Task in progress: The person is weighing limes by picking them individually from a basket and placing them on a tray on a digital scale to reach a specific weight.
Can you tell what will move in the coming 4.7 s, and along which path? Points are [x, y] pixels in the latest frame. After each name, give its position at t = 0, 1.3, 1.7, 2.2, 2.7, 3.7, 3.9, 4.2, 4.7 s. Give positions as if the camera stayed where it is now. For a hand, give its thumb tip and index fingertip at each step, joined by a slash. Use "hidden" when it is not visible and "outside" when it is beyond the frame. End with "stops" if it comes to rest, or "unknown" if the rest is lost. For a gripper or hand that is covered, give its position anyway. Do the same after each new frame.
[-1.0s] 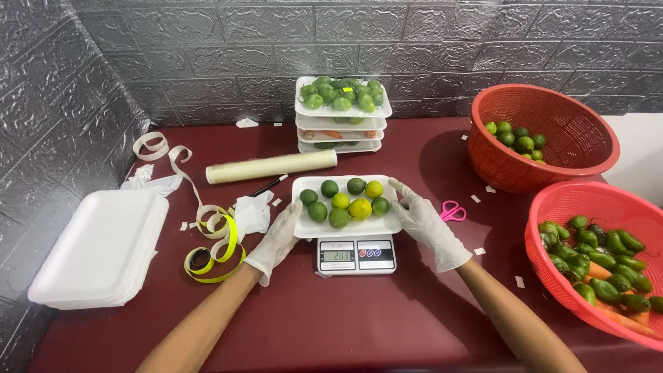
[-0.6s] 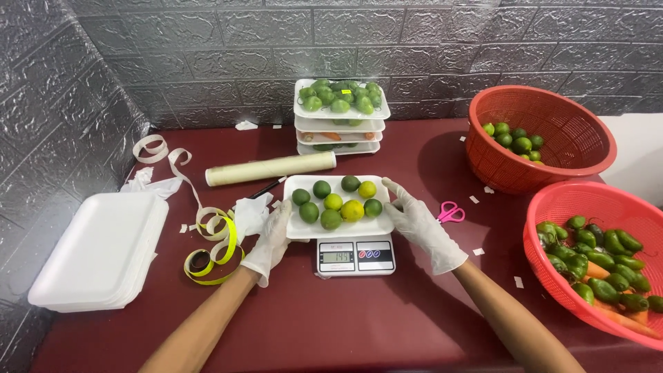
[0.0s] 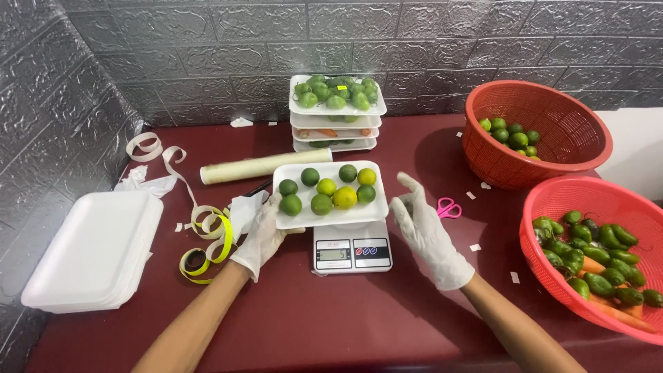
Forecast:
white foam tray of loose limes: [330, 194] [333, 200] [340, 207] [346, 222] [349, 229] stops
white digital kitchen scale: [351, 240] [407, 179] [409, 146] stops
left hand: [277, 192]/[289, 194] [278, 195]/[291, 198] [285, 200]/[300, 204] [297, 208]/[311, 212] [320, 231]/[297, 203] [344, 244]/[338, 204] [344, 242]/[338, 205] [344, 240]/[340, 204] [326, 222]/[324, 193]
right hand: [397, 206]/[398, 186] [411, 219]/[413, 198] [417, 179]/[418, 163] [372, 202]/[364, 176] [350, 252]/[345, 198] [363, 225]/[351, 180] [370, 210]/[351, 182] [351, 227]/[339, 193] [404, 185]/[382, 168]

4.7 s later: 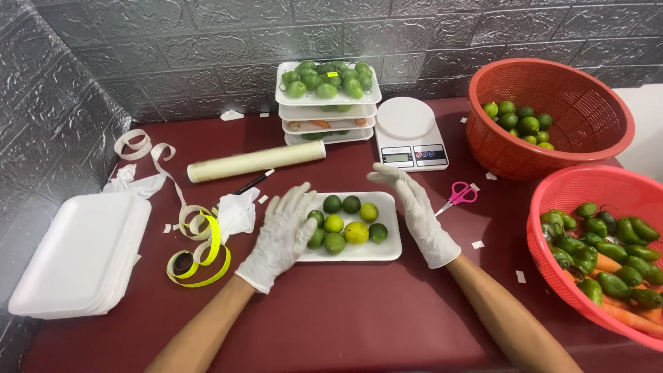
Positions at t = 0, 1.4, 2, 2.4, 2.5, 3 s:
white foam tray of loose limes: [345, 226] [359, 245] [375, 241] [403, 234] [409, 233] [436, 228]
left hand: [318, 222]/[316, 190] [314, 263]/[315, 266] [331, 269]/[330, 273] [322, 250]/[323, 253] [318, 245]/[317, 245] [293, 218]/[291, 214]
right hand: [397, 183]/[374, 164] [393, 200]/[392, 182] [400, 211]/[399, 188] [426, 203]/[425, 184] [432, 202]/[431, 184] [446, 197]/[449, 180]

